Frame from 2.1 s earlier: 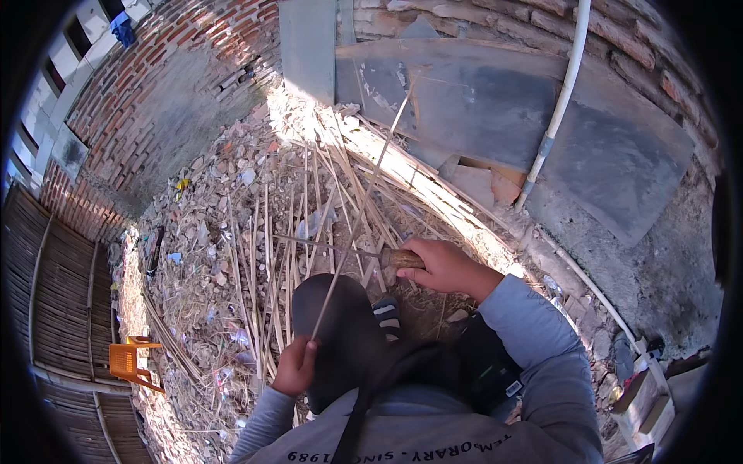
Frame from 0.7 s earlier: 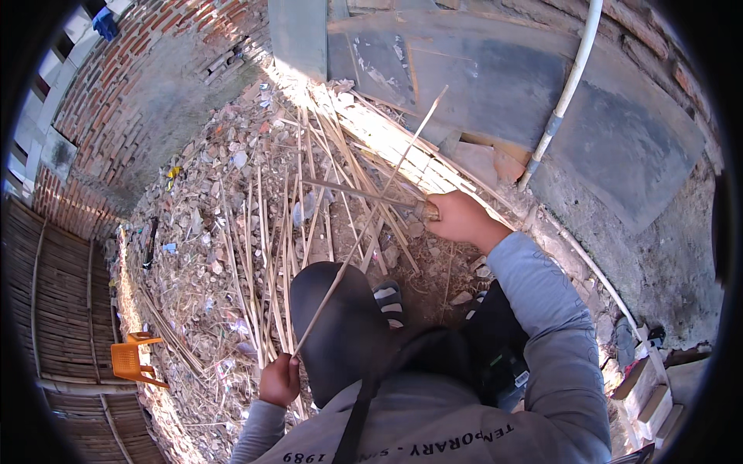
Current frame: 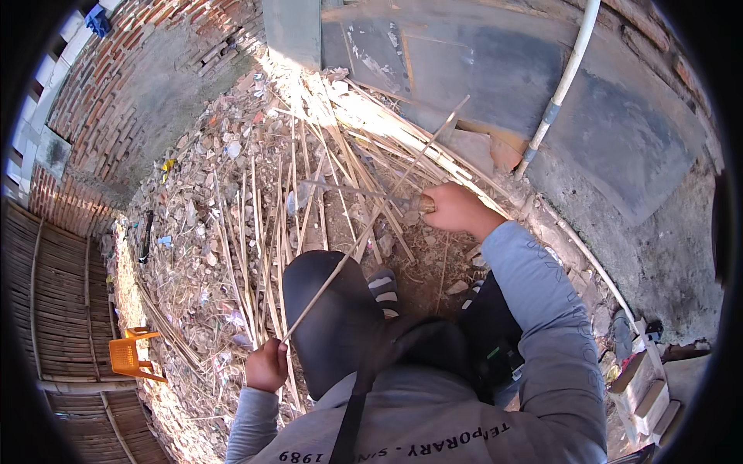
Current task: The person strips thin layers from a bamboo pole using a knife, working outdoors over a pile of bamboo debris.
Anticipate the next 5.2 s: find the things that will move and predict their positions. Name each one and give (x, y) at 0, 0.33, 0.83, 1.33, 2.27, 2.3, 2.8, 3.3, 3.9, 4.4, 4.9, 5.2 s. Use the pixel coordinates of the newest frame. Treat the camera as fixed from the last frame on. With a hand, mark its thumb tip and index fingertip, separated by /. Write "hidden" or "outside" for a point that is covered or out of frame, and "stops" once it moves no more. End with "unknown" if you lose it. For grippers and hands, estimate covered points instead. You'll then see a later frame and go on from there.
long knife with wooden handle: (371, 194) (354, 229) (382, 187) (400, 165) (363, 209) (362, 209) (382, 169) (389, 169) (377, 189) (366, 196) (351, 210) (366, 202)
long thin bamboo strip: (375, 218) (379, 220) (374, 227) (375, 224) (366, 209) (365, 209) (367, 211) (370, 213) (370, 210) (369, 200) (371, 195) (380, 213)
left hand: (284, 346)/(279, 349) (282, 346)/(277, 349) (284, 342)/(278, 348) (282, 341)/(276, 349) (287, 342)/(283, 350) (287, 341)/(283, 349) (285, 342)/(279, 351) (284, 341)/(278, 349) (282, 333)/(279, 339) (285, 332)/(285, 344) (284, 332)/(279, 331) (291, 345)/(290, 352)
right hand: (426, 217)/(427, 206) (420, 235)/(418, 221) (435, 214)/(435, 202) (445, 201)/(443, 189) (428, 225)/(427, 213) (428, 224)/(428, 212) (438, 202)/(438, 183) (438, 207)/(440, 193) (431, 209)/(436, 191) (421, 220)/(428, 207) (420, 225)/(422, 215) (425, 224)/(428, 213)

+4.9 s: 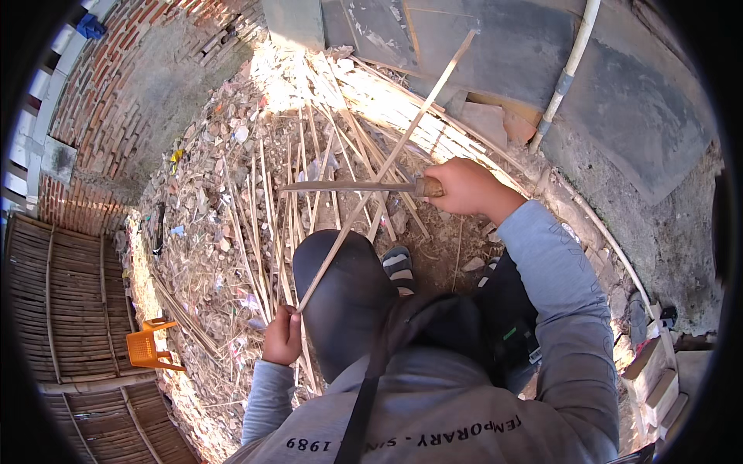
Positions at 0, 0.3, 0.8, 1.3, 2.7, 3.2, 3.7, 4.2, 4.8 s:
long knife with wooden handle: (362, 186) (377, 177) (360, 196) (345, 224) (387, 136) (369, 195) (398, 146) (390, 155) (397, 165)
long thin bamboo strip: (383, 169) (393, 189) (395, 185) (389, 184) (383, 188) (386, 195) (395, 200) (401, 200) (396, 195)
left hand: (298, 313)/(292, 313) (304, 327)/(304, 334) (303, 321)/(302, 335) (306, 324)/(305, 337) (297, 326)/(296, 322) (302, 326)/(301, 340) (304, 323)/(299, 336) (301, 320)/(298, 333) (308, 313)/(303, 329)
right hand: (434, 199)/(436, 189) (439, 198)/(442, 187) (429, 207)/(430, 193) (422, 215)/(418, 201) (449, 166)/(458, 152) (439, 203)/(438, 190) (459, 173)/(460, 160) (455, 180)/(456, 165) (454, 191)/(453, 177)

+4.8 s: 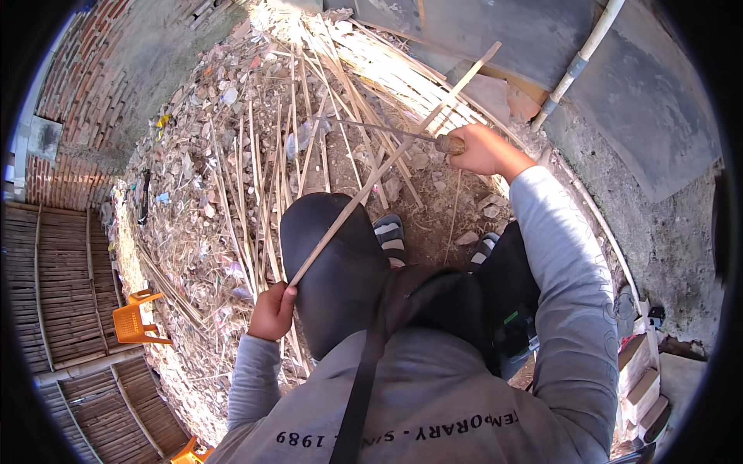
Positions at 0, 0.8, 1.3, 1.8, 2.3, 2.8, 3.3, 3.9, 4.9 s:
long knife with wooden handle: (392, 130) (395, 111) (398, 109) (375, 136) (368, 130) (366, 147) (367, 146) (353, 159) (393, 114)
long thin bamboo strip: (390, 161) (376, 152) (379, 162) (376, 159) (367, 151) (376, 157) stops
left hand: (293, 287)/(288, 303) (290, 283)/(287, 301) (281, 296)/(277, 313) (281, 301)/(281, 317) (281, 301)/(283, 319) (282, 295)/(276, 286) (286, 292)/(288, 307) stops
right hand: (452, 161)/(453, 147) (457, 140)/(459, 134) (466, 137)/(465, 127) (453, 154)/(454, 144) (446, 155)/(445, 143) (445, 162)/(446, 150) (445, 163)/(447, 153) (438, 166)/(435, 151) (453, 155)/(451, 141)

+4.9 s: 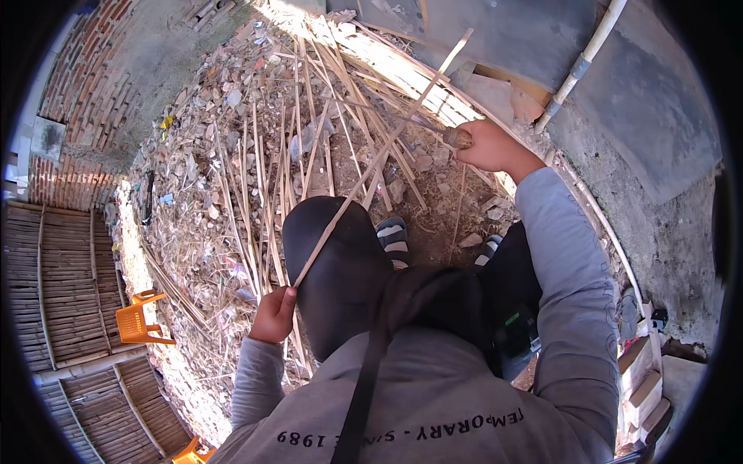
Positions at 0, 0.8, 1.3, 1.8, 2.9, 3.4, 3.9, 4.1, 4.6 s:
long knife with wooden handle: (398, 116) (401, 119) (371, 132) (351, 172) (366, 138) (362, 152) (374, 139) (354, 158) (354, 168)
long thin bamboo strip: (380, 155) (378, 164) (383, 156) (375, 156) (373, 156) (372, 157) (376, 176) (375, 171) (378, 170)
left hand: (292, 288)/(295, 305) (292, 290)/(287, 301) (291, 286)/(294, 304) (289, 288)/(287, 306) (296, 287)/(291, 302) (294, 291)/(289, 307) (292, 309)/(292, 327) stops
right hand: (458, 157)/(456, 143) (464, 146)/(467, 131) (442, 159)/(447, 145) (431, 176)/(424, 155) (439, 166)/(440, 148) (438, 168)/(434, 153) (440, 160)/(435, 146) (433, 174)/(427, 156) (435, 172)/(428, 153)

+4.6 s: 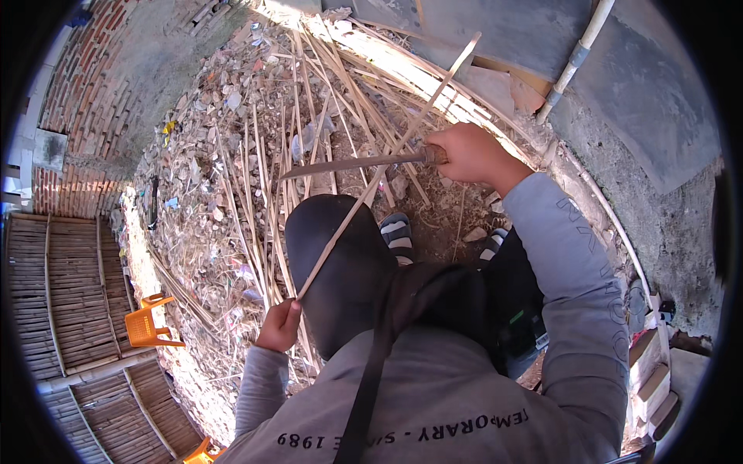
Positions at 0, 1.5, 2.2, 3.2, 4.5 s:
long knife with wooden handle: (361, 162) (422, 40) (374, 128) (390, 139) (390, 117)
long thin bamboo strip: (385, 165) (400, 159) (383, 167) (390, 182) (385, 169)
left hand: (297, 300)/(298, 317) (310, 290)/(294, 278) (305, 293)/(304, 310) (310, 290)/(299, 302) (303, 286)/(298, 303)
right hand: (443, 167)/(436, 147) (436, 121)/(431, 113) (446, 154)/(447, 141) (459, 163)/(457, 152) (459, 151)/(455, 134)

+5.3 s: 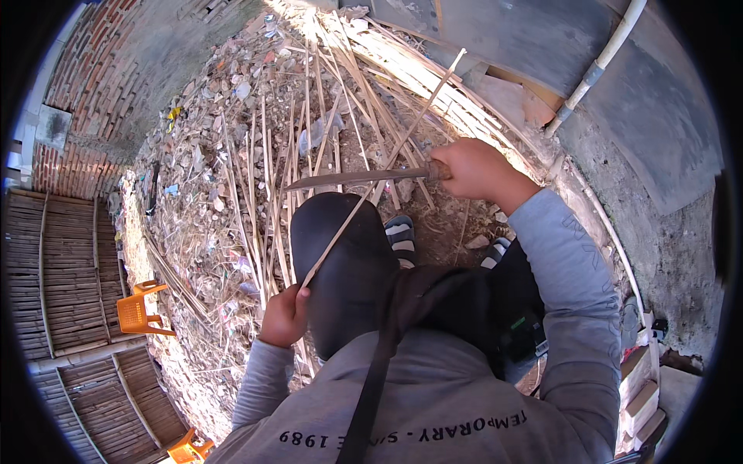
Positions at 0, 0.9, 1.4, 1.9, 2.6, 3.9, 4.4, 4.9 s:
long knife with wooden handle: (368, 176) (373, 153) (359, 170) (407, 113) (380, 147) (400, 123) (389, 128) (364, 165)
long thin bamboo strip: (385, 171) (394, 176) (391, 169) (390, 169) (391, 170) (381, 166) (370, 175) (372, 176)
left hand: (306, 288)/(303, 300) (308, 283)/(299, 299) (308, 284)/(300, 301) (307, 281)/(299, 298) (307, 284)/(300, 301) (306, 279)/(300, 296) (297, 303)/(292, 318) (299, 301)/(293, 315)
right hand: (450, 181)/(445, 169) (446, 176)/(445, 164) (438, 176)/(434, 161) (455, 157)/(455, 143) (454, 164)/(448, 154) (459, 159)/(460, 150) (459, 158)/(458, 140) (446, 172)/(445, 162)

